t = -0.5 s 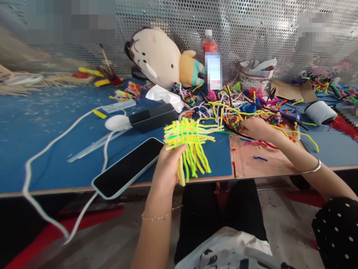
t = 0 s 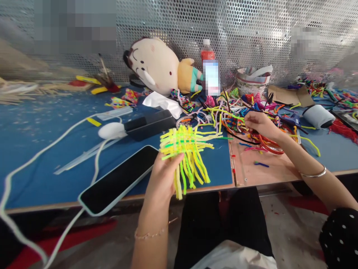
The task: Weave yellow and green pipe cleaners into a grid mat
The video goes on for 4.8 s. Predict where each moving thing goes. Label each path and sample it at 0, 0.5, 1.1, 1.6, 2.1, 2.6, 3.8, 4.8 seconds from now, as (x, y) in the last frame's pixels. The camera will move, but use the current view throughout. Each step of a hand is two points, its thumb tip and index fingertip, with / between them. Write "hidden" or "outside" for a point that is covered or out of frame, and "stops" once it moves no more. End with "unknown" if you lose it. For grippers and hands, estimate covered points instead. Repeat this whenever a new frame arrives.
yellow and green woven pipe cleaner mat: (185, 149) (182, 150) (183, 148) (189, 149) (195, 149) (193, 151) stops
yellow pipe cleaner: (242, 118) (253, 121) (220, 114) (220, 122) (210, 151) (208, 150) (204, 151) (205, 151)
left hand: (189, 152)/(179, 144) (187, 152)/(171, 141) (189, 157)/(170, 141) (190, 155)/(164, 134) (201, 159)/(206, 156) (201, 162)/(207, 159) (199, 162)/(206, 162) (193, 163)/(200, 164)
right hand: (244, 124)/(246, 125) (252, 124)/(246, 126) (223, 126)/(219, 129) (223, 120)/(219, 120) (215, 147)/(213, 151) (218, 148)/(215, 153) (206, 151)/(202, 155) (215, 149)/(204, 148)

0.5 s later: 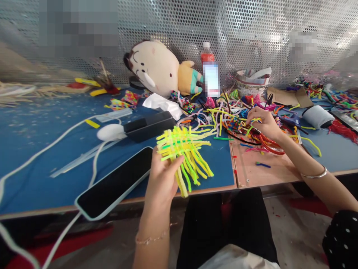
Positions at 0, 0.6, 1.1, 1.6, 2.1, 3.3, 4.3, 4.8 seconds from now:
yellow and green woven pipe cleaner mat: (183, 151) (184, 149) (190, 150) (196, 150) stops
yellow pipe cleaner: (253, 122) (221, 115) (221, 123) (211, 152) (209, 151) stops
left hand: (188, 153)/(171, 142) (190, 157)/(170, 142) (191, 156)/(164, 136) (203, 160)/(207, 157) (203, 163)/(208, 160) (200, 163)/(207, 163) (194, 164)/(201, 165) (197, 162)/(204, 164)
right hand: (252, 124)/(247, 126) (224, 126)/(220, 130) (224, 120)/(220, 121) (216, 147)/(214, 152) (219, 149)/(216, 154) (206, 152)/(203, 156) (216, 150)/(205, 149) (221, 147)/(214, 149)

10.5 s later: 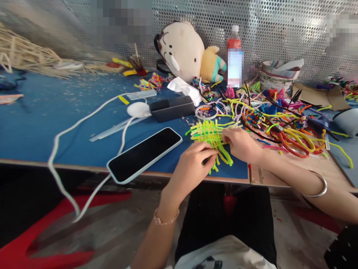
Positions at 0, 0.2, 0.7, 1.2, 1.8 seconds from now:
left hand: (214, 153)/(220, 155) (214, 153)/(220, 156) (212, 154)/(219, 156) (211, 155)/(216, 161) (207, 157)/(210, 160)
right hand: (234, 143)/(224, 145) (235, 145)/(224, 146) (217, 145)/(215, 147) (219, 146)/(213, 145) (221, 147)/(212, 148)

